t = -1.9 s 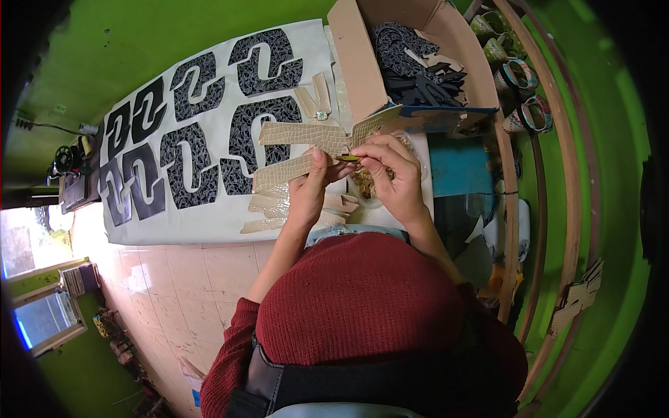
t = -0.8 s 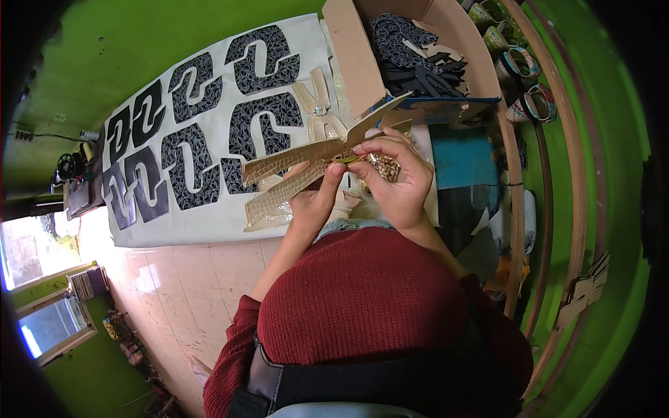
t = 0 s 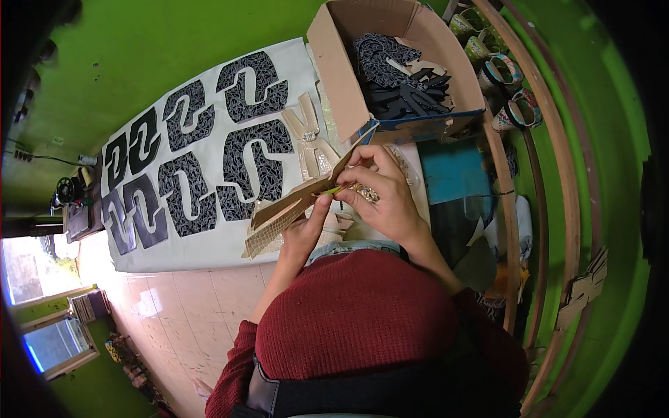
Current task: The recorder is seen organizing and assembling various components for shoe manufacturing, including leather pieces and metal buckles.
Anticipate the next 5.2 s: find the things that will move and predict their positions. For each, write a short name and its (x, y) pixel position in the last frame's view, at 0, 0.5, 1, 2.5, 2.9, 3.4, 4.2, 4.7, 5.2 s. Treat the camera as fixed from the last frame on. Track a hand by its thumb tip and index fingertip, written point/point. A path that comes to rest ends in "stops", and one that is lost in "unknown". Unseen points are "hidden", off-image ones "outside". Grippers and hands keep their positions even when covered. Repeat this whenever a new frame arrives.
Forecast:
beige croc-pattern sandal upper: (327, 182) (319, 182) (324, 178) (314, 180) (313, 194) (309, 192) (324, 203) (325, 187) (322, 176)
long gold metal buckle: (334, 190) (327, 187) (333, 185) (319, 187) (323, 196) (315, 193) hidden hidden hidden
left hand: (326, 195)/(321, 183) (326, 189)/(325, 181) (326, 188)/(324, 177) (317, 192)/(309, 171) (319, 200)/(319, 180) (311, 193)/(310, 179) (314, 219)/(313, 205) (307, 183)/(320, 180) (318, 192)/(317, 190)
right hand: (339, 196)/(347, 182) (335, 192)/(343, 180) (343, 187)/(348, 177) (340, 193)/(350, 173) (341, 198)/(336, 170) (334, 191)/(335, 182) (341, 190)/(336, 186) (349, 177)/(342, 178) (351, 186)/(334, 168)

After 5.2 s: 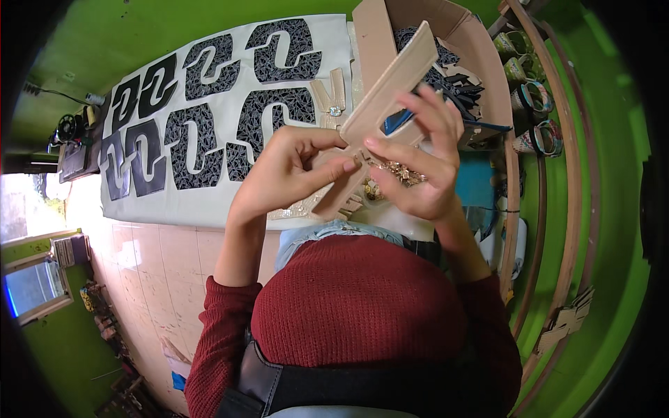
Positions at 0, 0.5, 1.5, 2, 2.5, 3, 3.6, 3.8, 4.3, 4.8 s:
beige croc-pattern sandal upper: (358, 149) (365, 148) (375, 152) (378, 153) (371, 156) (369, 161) (368, 150) (364, 151) (358, 143) (346, 141)
long gold metal buckle: hidden hidden hidden hidden hidden (385, 155) hidden hidden hidden (343, 140)
left hand: (351, 165)/(348, 164) (359, 167)/(358, 159) (368, 169)/(372, 159) (379, 170)/(374, 131) (380, 176)/(371, 134) (376, 178)/(364, 154) (377, 169)/(370, 132) (373, 175)/(366, 138) (352, 154)/(344, 141) (328, 162)/(330, 154)
right hand: (383, 166)/(374, 144) (376, 158)/(389, 143) (372, 172)/(391, 139) (385, 172)/(386, 136) (384, 170)/(382, 151) (390, 165)/(389, 162) (382, 158)/(382, 138) (374, 163)/(378, 145) (426, 142)/(419, 131) (347, 144)/(341, 132)

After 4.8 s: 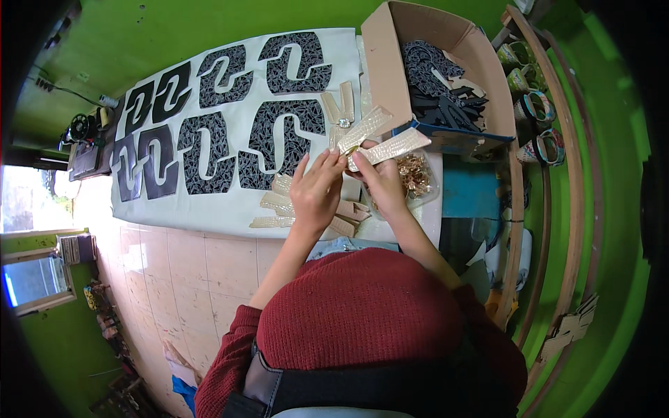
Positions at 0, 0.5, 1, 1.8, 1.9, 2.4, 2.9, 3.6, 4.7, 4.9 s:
beige croc-pattern sandal upper: (355, 152) (341, 160) (348, 123) (344, 115) (342, 117) (344, 125) stops
long gold metal buckle: (352, 150) (339, 161) hidden hidden hidden (344, 123) stops
beige croc-pattern sandal upper: (295, 203) (295, 203) (295, 203) (295, 203) (295, 203) (295, 203) (310, 207) (315, 197) (331, 182) (333, 180)
left hand: (338, 171)/(340, 164) (332, 175)/(327, 166) (344, 149)/(339, 134) (350, 168)/(342, 143) (348, 168)/(340, 143) (289, 199)/(288, 185) (305, 214)/(287, 201) (316, 192)/(319, 185) (331, 178)/(336, 172) (335, 178)/(339, 171)
right hand: (356, 155)/(351, 144) (343, 150)/(342, 140) (350, 120)/(360, 106) (343, 135)/(341, 114) (341, 134)/(340, 114) (337, 177)/(333, 169) (325, 212)/(323, 199) (387, 196)/(385, 190) (409, 199)/(409, 199) (401, 202)/(404, 200)

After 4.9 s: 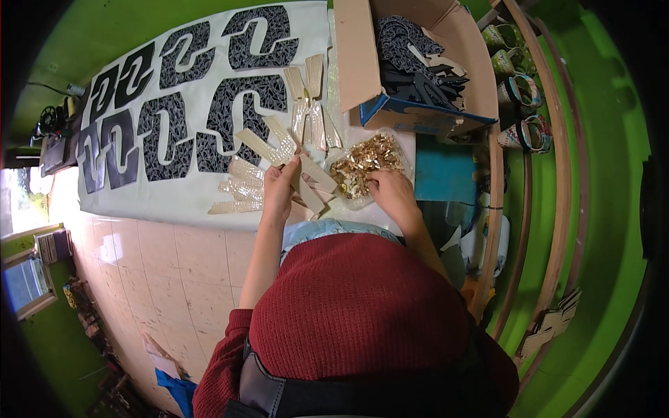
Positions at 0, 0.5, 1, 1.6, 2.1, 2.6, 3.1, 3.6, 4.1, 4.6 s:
beige croc-pattern sandal upper: (292, 160) (285, 162) (288, 159) (345, 176) (316, 163) (315, 163) (306, 162) stops
left hand: (296, 157)/(301, 150) (286, 159)/(292, 151) (291, 165)/(294, 153) (330, 177)/(342, 161) (319, 171)/(317, 159) (316, 178)/(320, 161) (310, 174)/(311, 159) stops
right hand: (370, 183)/(374, 181) (381, 177)/(380, 173) (369, 177)/(365, 171) (352, 181)/(350, 164) (377, 182)/(375, 170) (346, 172)/(351, 171) (383, 187)/(372, 181) (376, 178)/(374, 170) (345, 174)/(346, 166) (348, 179)/(353, 166)

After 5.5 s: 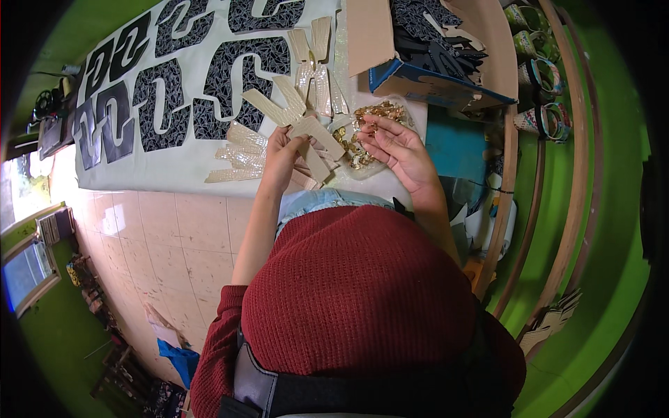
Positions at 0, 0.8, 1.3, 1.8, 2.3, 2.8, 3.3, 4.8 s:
beige croc-pattern sandal upper: (300, 123) (325, 107) (331, 112) (337, 119) (337, 121) (334, 123) stops
small ornate gold buckle: (367, 129) (342, 123) (350, 115) (360, 119) (359, 123) (347, 123) (346, 130) (343, 132)
left hand: (305, 136)/(305, 119) (330, 128)/(325, 105) (343, 137)/(332, 108) (346, 139)/(339, 108) (349, 141)/(341, 112) (342, 139)/(336, 114) (342, 141)/(340, 119) (324, 137)/(330, 119)
right hand: (379, 133)/(367, 118) (358, 129)/(351, 120) (361, 122)/(354, 109) (367, 125)/(363, 115) (362, 129)/(362, 118) (354, 136)/(356, 117) (355, 133)/(355, 121) (348, 136)/(353, 127)

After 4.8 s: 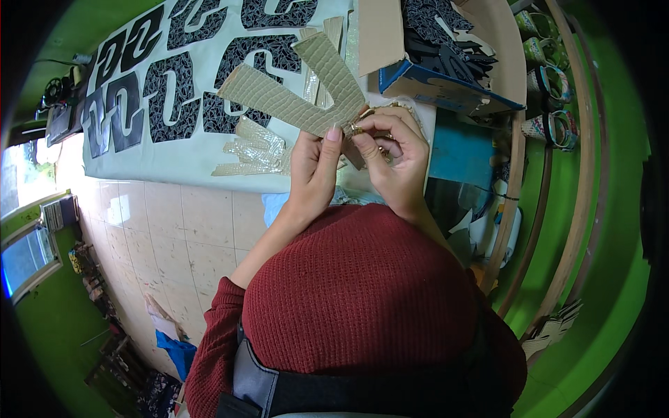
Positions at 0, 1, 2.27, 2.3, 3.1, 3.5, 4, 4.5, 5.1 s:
beige croc-pattern sandal upper: (340, 122) (335, 127) (341, 125) (341, 125) (345, 124) (347, 121) (349, 121) (357, 123) (345, 116)
small ornate gold buckle: (350, 130) (348, 142) (348, 134) (348, 134) (356, 134) (362, 127) (362, 126) (367, 131) (370, 120)
left hand: (332, 134)/(338, 116) (334, 137)/(341, 121) (347, 148)/(340, 117) (346, 148)/(340, 118) (348, 141)/(347, 114) (348, 136)/(347, 109) (349, 130)/(354, 120) (354, 134)/(360, 121) (346, 131)/(348, 117)
right hand: (355, 134)/(360, 125) (355, 141)/(366, 122) (359, 140)/(364, 125) (359, 140)/(364, 124) (356, 145)/(362, 128) (359, 142)/(366, 126) (364, 134)/(365, 125) (366, 135)/(372, 127) (374, 127)/(372, 123)

